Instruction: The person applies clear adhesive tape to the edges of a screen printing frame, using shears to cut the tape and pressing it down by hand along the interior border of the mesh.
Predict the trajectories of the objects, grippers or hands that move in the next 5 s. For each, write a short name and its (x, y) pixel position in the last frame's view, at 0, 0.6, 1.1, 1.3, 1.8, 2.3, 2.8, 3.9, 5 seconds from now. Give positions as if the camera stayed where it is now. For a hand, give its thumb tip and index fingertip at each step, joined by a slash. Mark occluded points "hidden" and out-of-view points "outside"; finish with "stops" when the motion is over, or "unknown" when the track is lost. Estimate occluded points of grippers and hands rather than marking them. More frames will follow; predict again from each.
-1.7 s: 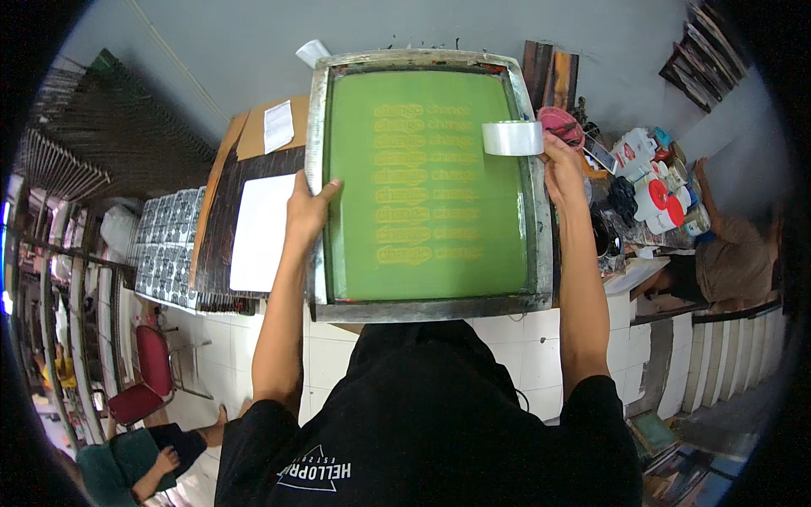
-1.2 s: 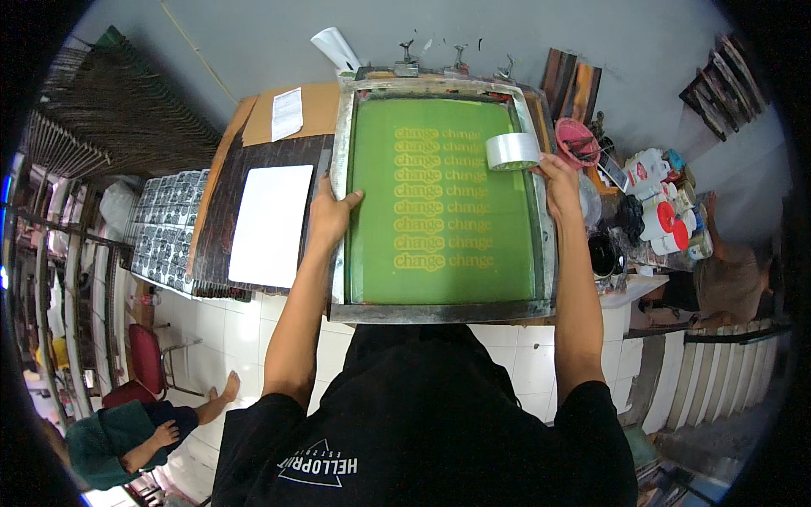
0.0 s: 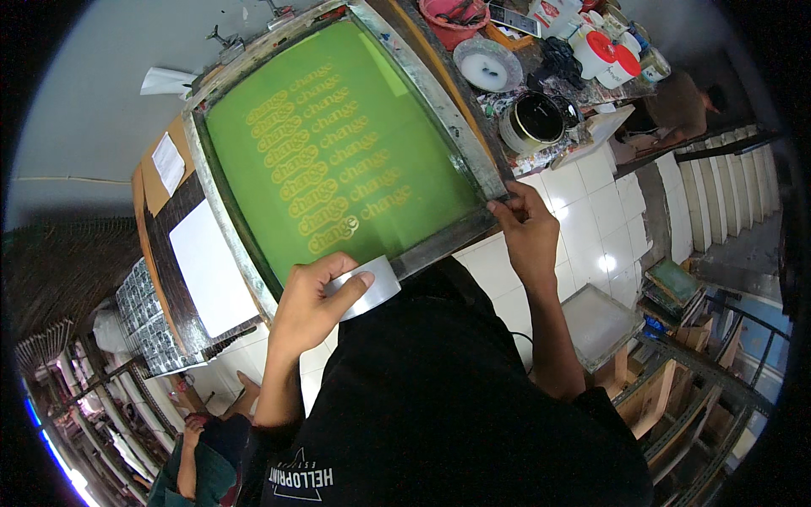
roll of clear tape: (365, 288) (369, 285) (281, 332) (256, 339) (268, 330) (265, 340) (264, 339) (273, 331) hidden
red-handled shears: hidden hidden hidden hidden hidden hidden hidden (355, 291) (307, 316)
strip of clear tape: (440, 236) (447, 229) (428, 239) (404, 250) (406, 248) (395, 276) (394, 280) (401, 258) (408, 245)
left hand: (367, 280)/(356, 283) (369, 276)/(359, 281) (283, 325)/(283, 325) (268, 343)/(258, 330) (274, 329)/(270, 310) (273, 339)/(272, 322) (271, 336)/(269, 320) (292, 345)/(274, 306) (293, 338)/(278, 316)
right hand: (494, 206)/(508, 190) (494, 192)/(520, 176) (499, 177)/(506, 167) (504, 170)/(508, 165) (524, 166)/(521, 168) outside outside/(473, 3) (357, 308)/(356, 293) (324, 337)/(334, 322)

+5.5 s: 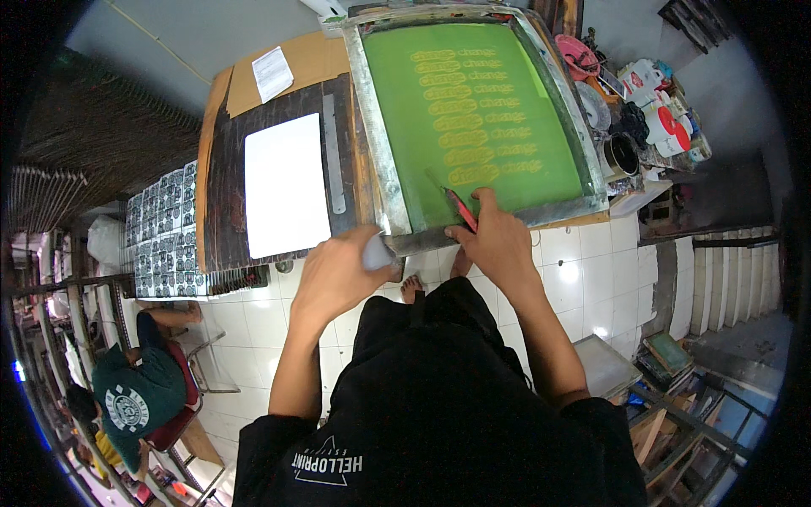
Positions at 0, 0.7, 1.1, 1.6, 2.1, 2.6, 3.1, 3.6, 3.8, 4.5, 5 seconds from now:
roll of clear tape: (375, 253) (541, 160) (551, 162) (551, 160) (353, 187) (371, 186) (353, 186) (335, 185) (346, 182) (340, 196) (340, 190)
red-handled shears: (461, 210) (624, 167) (611, 141) (594, 141) (591, 140) (433, 193) (422, 210) (443, 227) (603, 177) (581, 119) (589, 116)
strip of clear tape: hidden hidden hidden hidden (483, 167) (491, 163) (487, 163) (495, 166) (495, 166) (495, 166) (525, 153)
left hand: (387, 272)/(372, 234) (562, 152)/(541, 137) (573, 150)/(550, 140) (576, 152)/(546, 136) (365, 182)/(370, 163) (383, 188)/(376, 171) (385, 189)/(378, 185) (385, 190)/(378, 186) (386, 191)/(375, 183) (384, 202)/(374, 179) (383, 201)/(374, 177)
right hand: (452, 227)/(478, 200) (607, 175)/(605, 180) (594, 152)/(593, 158) (568, 148)/(574, 151) (576, 150)/(577, 149) (453, 227)/(453, 192) (435, 245)/(440, 206) (466, 256)/(466, 223) (591, 187)/(593, 180) (577, 107)/(580, 106) (436, 189)/(431, 176)

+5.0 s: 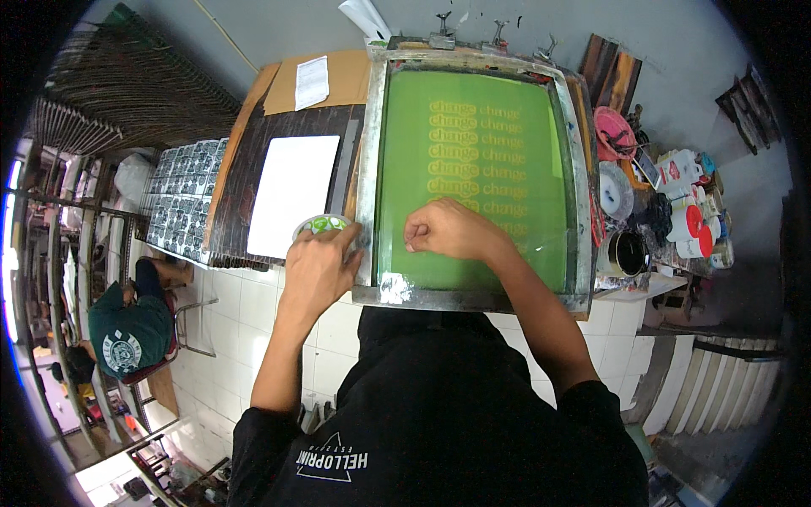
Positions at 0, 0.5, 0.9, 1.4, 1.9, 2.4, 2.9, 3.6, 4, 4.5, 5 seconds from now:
roll of clear tape: (323, 232) (413, 175) (410, 186) stops
strip of clear tape: (507, 241) (556, 223) (558, 227) (483, 236) (499, 244) (488, 124) (476, 64) (473, 64) stops
left hand: (356, 253)/(354, 229) (440, 203)/(445, 181) (438, 219)/(441, 185) (439, 241)/(440, 226) (404, 264)/(409, 253) (387, 123)/(387, 110) (393, 68)/(389, 65) (391, 67)/(386, 66) (390, 72)/(386, 70) (391, 79)/(385, 75) (397, 77)/(392, 70)
right hand: (409, 254)/(411, 238) (550, 220)/(549, 205) (557, 230)/(556, 217) (470, 255)/(464, 229) (585, 238)/(578, 221) (589, 153)/(591, 146) (549, 80)/(551, 81) (546, 83)/(549, 82) (542, 88)/(545, 87) (543, 89)/(551, 86) (543, 85)/(554, 78)

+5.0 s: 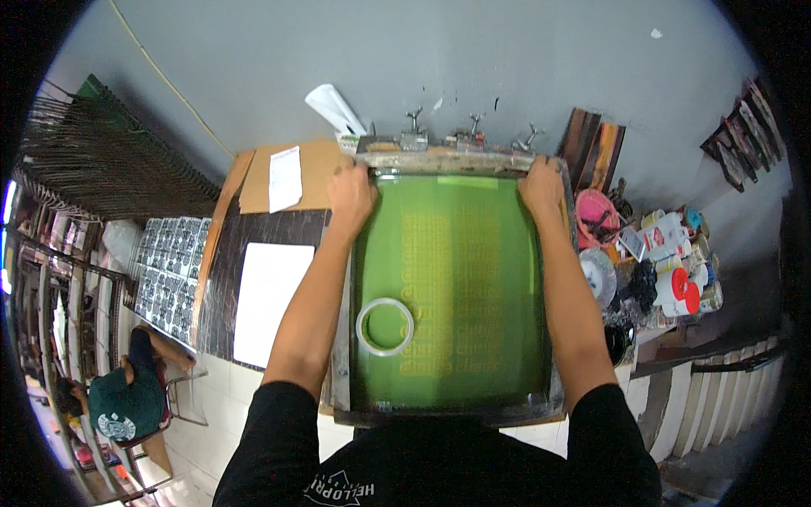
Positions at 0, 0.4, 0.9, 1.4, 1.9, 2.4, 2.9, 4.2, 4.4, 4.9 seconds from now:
left hand: (372, 182)/(367, 174) (417, 186)/(420, 181) (380, 188)/(375, 176) (384, 176)/(366, 141) (366, 174)/(375, 154) (363, 170)/(372, 157) (392, 200)/(392, 186) (361, 402)/(361, 396) (358, 404)/(357, 398) (359, 408)/(357, 404)
right hand: (526, 178)/(538, 167) (434, 194)/(430, 180) (515, 189)/(521, 183) (423, 197)/(425, 184) (507, 189)/(514, 180) (522, 175)/(529, 160) (431, 195)/(428, 181) (556, 389)/(555, 379) (556, 394)/(557, 382) (557, 397)/(558, 390)

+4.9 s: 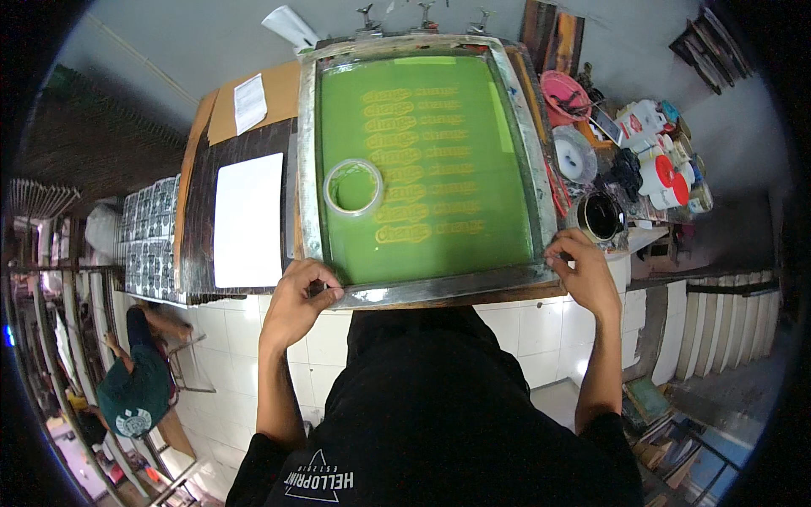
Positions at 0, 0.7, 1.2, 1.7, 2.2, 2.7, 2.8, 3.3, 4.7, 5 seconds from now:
left hand: (337, 294)/(334, 289) (331, 304)/(326, 300) (330, 298)/(326, 294) (334, 288)/(330, 288) (334, 284)/(331, 280) (333, 278)/(330, 276) (335, 279)/(332, 276) (338, 279)/(331, 278) (331, 295)/(328, 275) (347, 306)/(329, 278)
right hand: (555, 264)/(554, 255) (545, 285)/(546, 274) (544, 269)/(545, 266) (547, 265)/(547, 265) (540, 257)/(543, 254) (534, 255)/(539, 253) (534, 256)/(538, 254) (533, 256)/(537, 253) (365, 276)/(370, 272) (366, 272)/(375, 271)

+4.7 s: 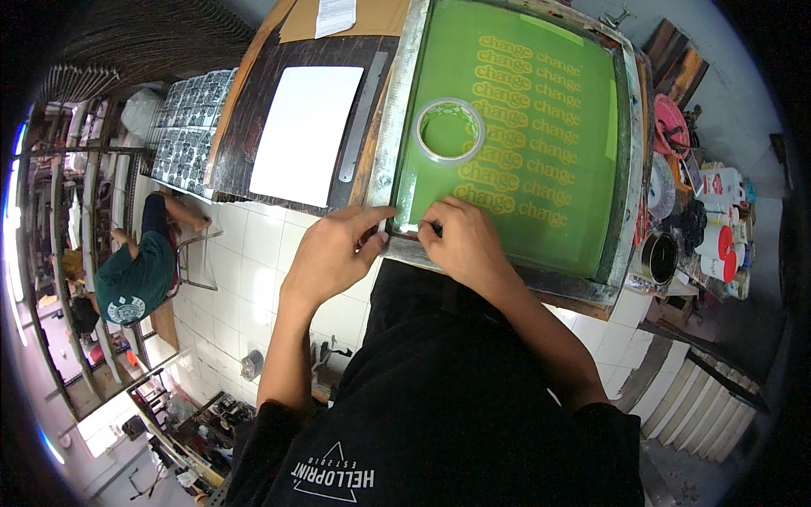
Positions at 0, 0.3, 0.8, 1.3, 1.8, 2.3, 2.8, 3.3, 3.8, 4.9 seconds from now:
left hand: (386, 240)/(388, 217) (399, 257)/(388, 220) (399, 262)/(387, 227) (447, 289)/(455, 237) (483, 284)/(488, 244) (402, 267)/(393, 225) (379, 266)/(384, 189) (382, 256)/(381, 191) (542, 279)/(541, 265) (527, 159)/(551, 250)
right hand: (426, 228)/(431, 225) (427, 224)/(436, 225) (427, 222)/(432, 221) (516, 257)/(525, 223) (498, 289)/(509, 247) (588, 302)/(599, 270) (422, 276)/(424, 241) (427, 247)/(416, 208) (623, 283)/(630, 269) (627, 283)/(622, 261)

